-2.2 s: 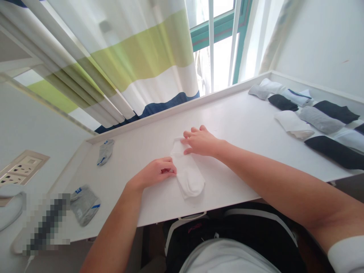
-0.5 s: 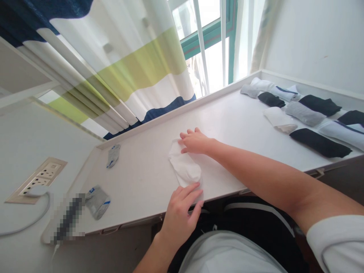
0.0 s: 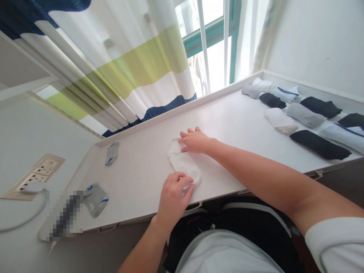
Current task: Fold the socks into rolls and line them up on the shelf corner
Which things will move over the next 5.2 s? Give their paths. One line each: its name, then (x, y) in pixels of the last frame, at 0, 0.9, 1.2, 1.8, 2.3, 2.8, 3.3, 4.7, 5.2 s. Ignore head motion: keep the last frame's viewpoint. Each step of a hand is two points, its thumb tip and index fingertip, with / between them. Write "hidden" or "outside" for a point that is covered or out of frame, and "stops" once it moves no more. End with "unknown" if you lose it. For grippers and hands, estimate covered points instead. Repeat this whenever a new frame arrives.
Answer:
left hand: (190, 184)/(193, 182) (181, 191)/(187, 186) (96, 192)/(93, 190) (85, 199)/(65, 202) (79, 201)/(61, 203) (78, 201)/(61, 203) (137, 188)/(140, 182) (200, 202)/(201, 179) (192, 202)/(195, 184)

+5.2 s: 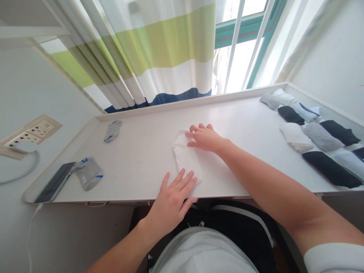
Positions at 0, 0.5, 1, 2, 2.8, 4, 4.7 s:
left hand: (191, 197)/(198, 180) (181, 188)/(189, 180) (167, 173)/(171, 172) (183, 182)/(187, 182) (184, 182)/(186, 182) (188, 182)/(188, 182) (186, 178)/(185, 179)
right hand: (188, 144)/(187, 138) (188, 144)/(187, 138) (188, 144)/(187, 138) (188, 140)/(185, 136) (195, 181)/(195, 185) (194, 178)/(193, 183) (192, 178)/(193, 182)

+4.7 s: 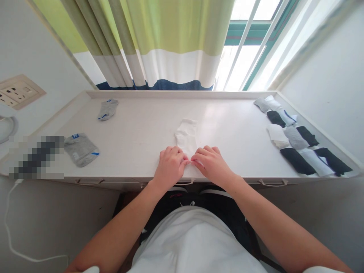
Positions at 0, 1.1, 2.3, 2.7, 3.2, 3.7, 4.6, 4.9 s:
right hand: (193, 160)/(193, 165) (192, 159)/(192, 162) (192, 158)/(190, 162) (193, 158)/(190, 159) (191, 159)/(191, 162) (193, 158)/(188, 157) stops

